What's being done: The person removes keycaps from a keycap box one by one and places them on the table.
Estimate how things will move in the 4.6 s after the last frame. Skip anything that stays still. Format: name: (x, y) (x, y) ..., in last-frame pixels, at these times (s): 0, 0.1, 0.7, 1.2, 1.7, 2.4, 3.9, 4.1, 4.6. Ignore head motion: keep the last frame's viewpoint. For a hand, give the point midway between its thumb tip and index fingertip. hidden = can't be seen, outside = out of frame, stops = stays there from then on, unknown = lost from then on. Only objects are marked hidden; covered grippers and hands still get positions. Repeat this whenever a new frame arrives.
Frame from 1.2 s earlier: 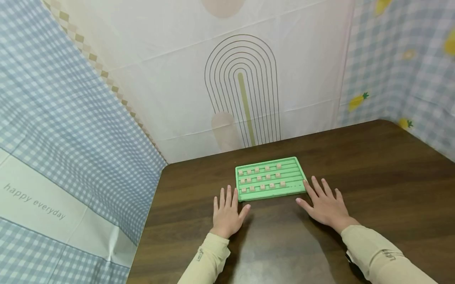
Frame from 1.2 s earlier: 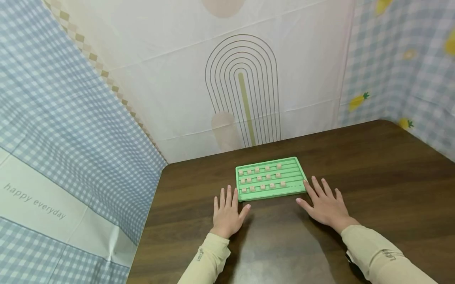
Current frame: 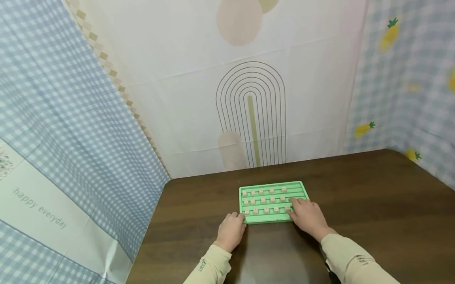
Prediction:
pale pink keycap: (287, 208) (287, 208) (287, 208) (302, 197) (332, 206) hidden hidden hidden (332, 207)
pale pink keycap: (276, 209) (276, 209) (276, 209) (276, 209) (276, 209) (276, 209) (299, 190) (320, 191) (340, 205)
right hand: (290, 205) (289, 205) (286, 206) (303, 197) (331, 206) (308, 198) (301, 193) (320, 192) (340, 206)

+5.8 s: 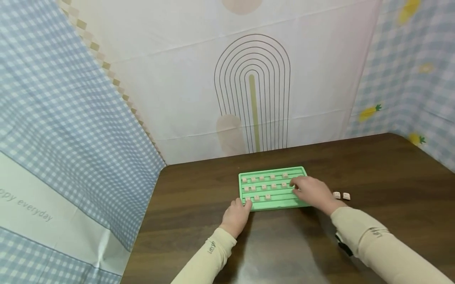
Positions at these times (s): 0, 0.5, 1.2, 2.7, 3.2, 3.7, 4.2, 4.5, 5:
pale pink keycap: (268, 197) (267, 197) (267, 197) (354, 197) stops
pale pink keycap: (257, 198) (257, 198) (257, 198) (257, 198) (257, 198) (257, 198) (257, 199) (257, 199) (270, 188)
right hand: (293, 188) (268, 197) (268, 196) (353, 197) (329, 187) (270, 195) (257, 198) (257, 198) (271, 190)

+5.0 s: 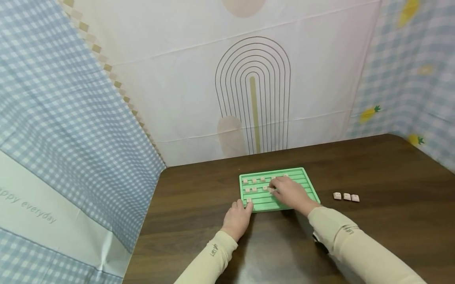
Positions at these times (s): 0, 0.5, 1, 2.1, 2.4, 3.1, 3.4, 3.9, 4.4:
pale pink keycap: (271, 189) (320, 185) (325, 193) stops
pale pink keycap: (249, 200) (249, 200) (249, 200) (249, 200) (249, 200) (249, 201) (253, 200) (292, 185) (325, 198)
right hand: (272, 191) (319, 185) (326, 193) (268, 194) (253, 198) (252, 199) (253, 195) (290, 185) (326, 198)

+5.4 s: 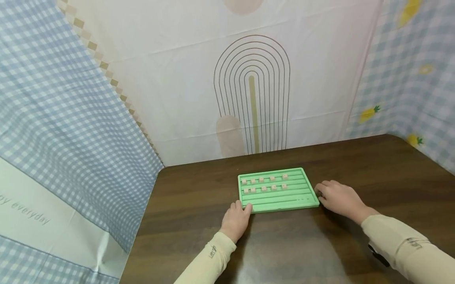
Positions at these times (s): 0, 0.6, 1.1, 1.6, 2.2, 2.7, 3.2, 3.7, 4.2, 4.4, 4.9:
pale pink keycap: (284, 186) (283, 188) (283, 187) (292, 184) (337, 204) stops
right hand: (318, 196) (283, 185) (283, 187) (291, 184) (334, 202) (333, 204) (332, 200) (296, 185) (273, 186) stops

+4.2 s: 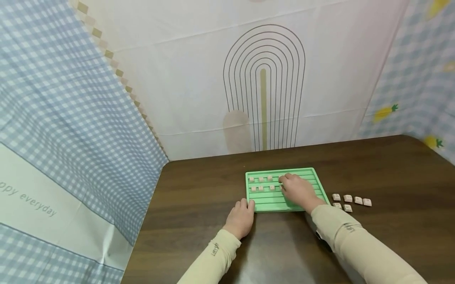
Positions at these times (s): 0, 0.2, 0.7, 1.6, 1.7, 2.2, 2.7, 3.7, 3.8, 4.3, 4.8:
pale pink keycap: (282, 187) (281, 187) (282, 187) (352, 196) (357, 200) (358, 209) stops
pale pink keycap: (272, 187) (272, 187) (272, 187) (272, 187) (272, 187) (272, 187) (272, 187) (271, 189) (270, 189) (271, 188) (311, 188)
right hand: (282, 185) (282, 186) (282, 186) (350, 196) (356, 200) (358, 210) (347, 196) (270, 189) (270, 189) (272, 188) (312, 190)

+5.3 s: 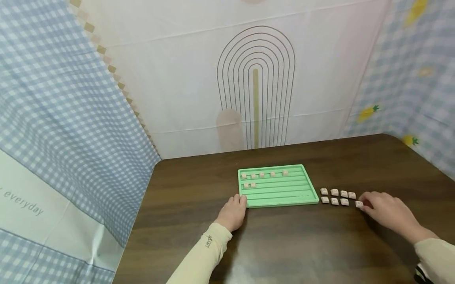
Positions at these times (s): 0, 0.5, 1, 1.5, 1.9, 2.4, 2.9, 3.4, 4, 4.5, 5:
pale pink keycap: (253, 185) (253, 185) (253, 185) (253, 185) (253, 186) (252, 186) (261, 184) (315, 205) (323, 208) stops
right hand: (358, 206) (356, 207) (342, 191) (275, 182) (254, 182) (253, 185) (262, 183) (313, 203) (323, 207) (300, 191) (254, 184)

